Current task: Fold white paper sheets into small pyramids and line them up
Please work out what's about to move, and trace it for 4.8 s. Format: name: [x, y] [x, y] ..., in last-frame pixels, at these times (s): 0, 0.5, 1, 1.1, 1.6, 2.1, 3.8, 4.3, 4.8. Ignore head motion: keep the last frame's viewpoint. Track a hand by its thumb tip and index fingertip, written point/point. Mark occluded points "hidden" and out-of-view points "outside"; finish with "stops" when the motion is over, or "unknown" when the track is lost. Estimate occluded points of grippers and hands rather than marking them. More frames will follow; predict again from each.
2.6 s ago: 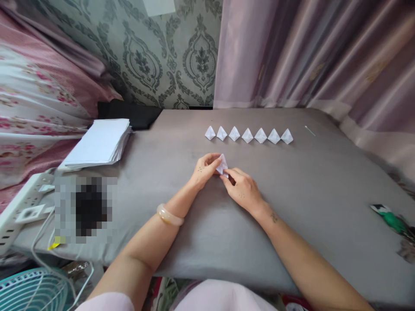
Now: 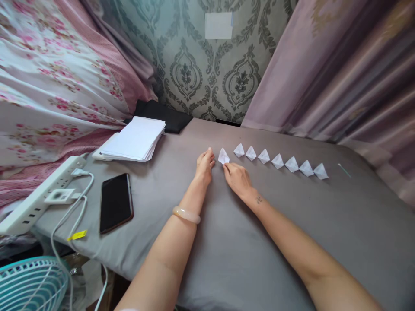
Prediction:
small white folded paper pyramid: [223, 156] [228, 147] stops
left hand: [211, 148]/[212, 153] [216, 153]/[214, 155] [216, 155]/[215, 155] [216, 155]/[215, 155] [217, 159]/[216, 159] [213, 170]/[209, 171] [150, 149]/[138, 143] unknown
right hand: [225, 167]/[223, 169] [228, 154]/[226, 157] [228, 157]/[228, 152] [228, 161]/[229, 155] [235, 210]/[228, 205] [237, 212]/[229, 207] [236, 210]/[229, 204] stops

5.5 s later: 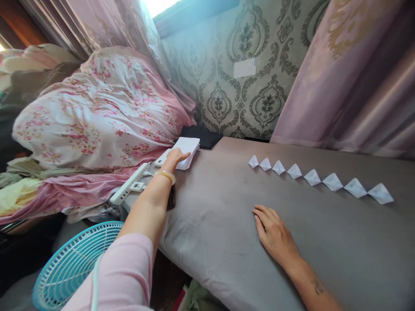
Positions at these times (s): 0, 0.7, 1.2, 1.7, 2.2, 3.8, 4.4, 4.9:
white paper sheet: [187, 147] [186, 148] [187, 147] [187, 148] [187, 147] [275, 193] [269, 209] [272, 200]
left hand: [191, 153]/[180, 155] [190, 154]/[181, 154] [191, 156]/[183, 153] [191, 156]/[183, 154] [192, 155]/[184, 155] [253, 187]/[262, 189] [246, 200]/[246, 192] [247, 209]/[251, 195]
right hand: [257, 217]/[252, 211] [257, 217]/[252, 211] [257, 217]/[252, 212] [258, 218]/[251, 212] [257, 217]/[251, 211] [304, 205]/[284, 204] [287, 219]/[283, 210] [288, 223]/[285, 224]

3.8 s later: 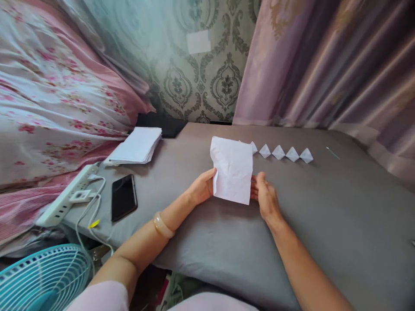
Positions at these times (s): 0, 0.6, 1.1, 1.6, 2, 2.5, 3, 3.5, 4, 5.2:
white paper sheet: [231, 170] [230, 188] [233, 180] [233, 175] [231, 176] [232, 177] [232, 173] [238, 183] [240, 186] [241, 182]
left hand: [217, 168]/[226, 169] [214, 182]/[213, 174] [215, 189]/[217, 176] [215, 182]/[212, 184] [214, 183]/[212, 178] [229, 190]/[230, 184] [233, 186]/[232, 190] [225, 174]/[225, 181] [224, 187]/[230, 187] [228, 181]/[225, 186]
right hand: [258, 175]/[245, 177] [248, 190]/[245, 183] [248, 193]/[246, 194] [258, 178]/[256, 184] [228, 198]/[226, 184] [239, 191]/[236, 183] [258, 177]/[253, 173] [248, 179]/[252, 174] [250, 185]/[247, 184] [251, 187]/[253, 196]

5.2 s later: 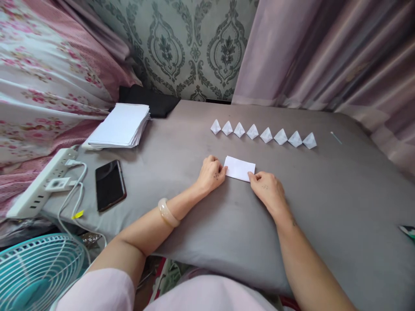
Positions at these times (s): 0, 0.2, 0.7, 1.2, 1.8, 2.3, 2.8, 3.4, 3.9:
white paper sheet: [239, 169] [239, 169] [239, 169] [241, 170] [239, 170] [236, 166] [230, 164] stops
left hand: [225, 168]/[222, 173] [225, 168]/[222, 174] [224, 169]/[222, 169] [228, 172]/[233, 167] [225, 174]/[225, 165] [225, 173]/[229, 175] [223, 176]/[222, 177] [221, 173]/[220, 174] [220, 172]/[218, 174]
right hand: [250, 174]/[251, 183] [250, 174]/[252, 183] [249, 175]/[252, 183] [223, 184]/[227, 166] [244, 182]/[248, 179] [251, 174]/[242, 170] [241, 181]/[236, 176] [241, 171]/[243, 176] [240, 171]/[244, 176]

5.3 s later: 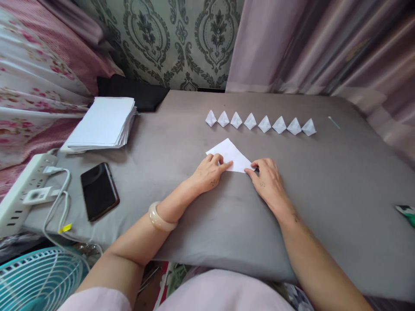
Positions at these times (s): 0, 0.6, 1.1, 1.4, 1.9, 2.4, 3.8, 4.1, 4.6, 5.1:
white paper sheet: [230, 155] [231, 157] [230, 157] [227, 158] [225, 164] [231, 163] stops
left hand: [219, 170]/[233, 163] [218, 169]/[231, 163] [212, 155]/[208, 152] [209, 159]/[207, 157] [217, 187]/[222, 174] [223, 177]/[228, 177] [226, 168]/[225, 156] [225, 165]/[224, 156] [226, 162]/[227, 155] [229, 162]/[225, 152]
right hand: [249, 168]/[250, 166] [220, 183]/[226, 171] [225, 181]/[232, 173] [232, 175]/[234, 167] [235, 168]/[233, 165] [240, 176]/[229, 175] [248, 185]/[231, 177] [246, 186]/[230, 180] [244, 189]/[230, 180] [229, 175]/[232, 178]

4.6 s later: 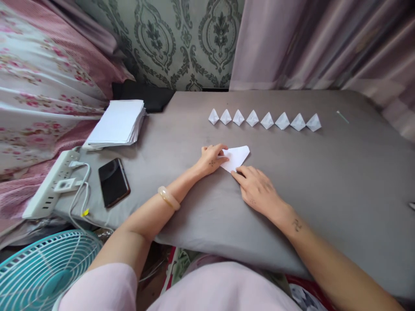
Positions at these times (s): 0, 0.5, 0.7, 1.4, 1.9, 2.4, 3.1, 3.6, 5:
left hand: [228, 158]/[228, 151] [230, 158]/[226, 149] [230, 158]/[225, 147] [225, 157]/[225, 150] [221, 149]/[223, 150] [222, 155]/[223, 155] stops
right hand: [244, 182]/[231, 175] [230, 170]/[232, 173] [230, 170]/[231, 173] [231, 172]/[232, 172] [230, 170]/[230, 171] [231, 169]/[232, 171] [237, 159]/[239, 151] [243, 156]/[238, 157] [231, 166]/[232, 154]

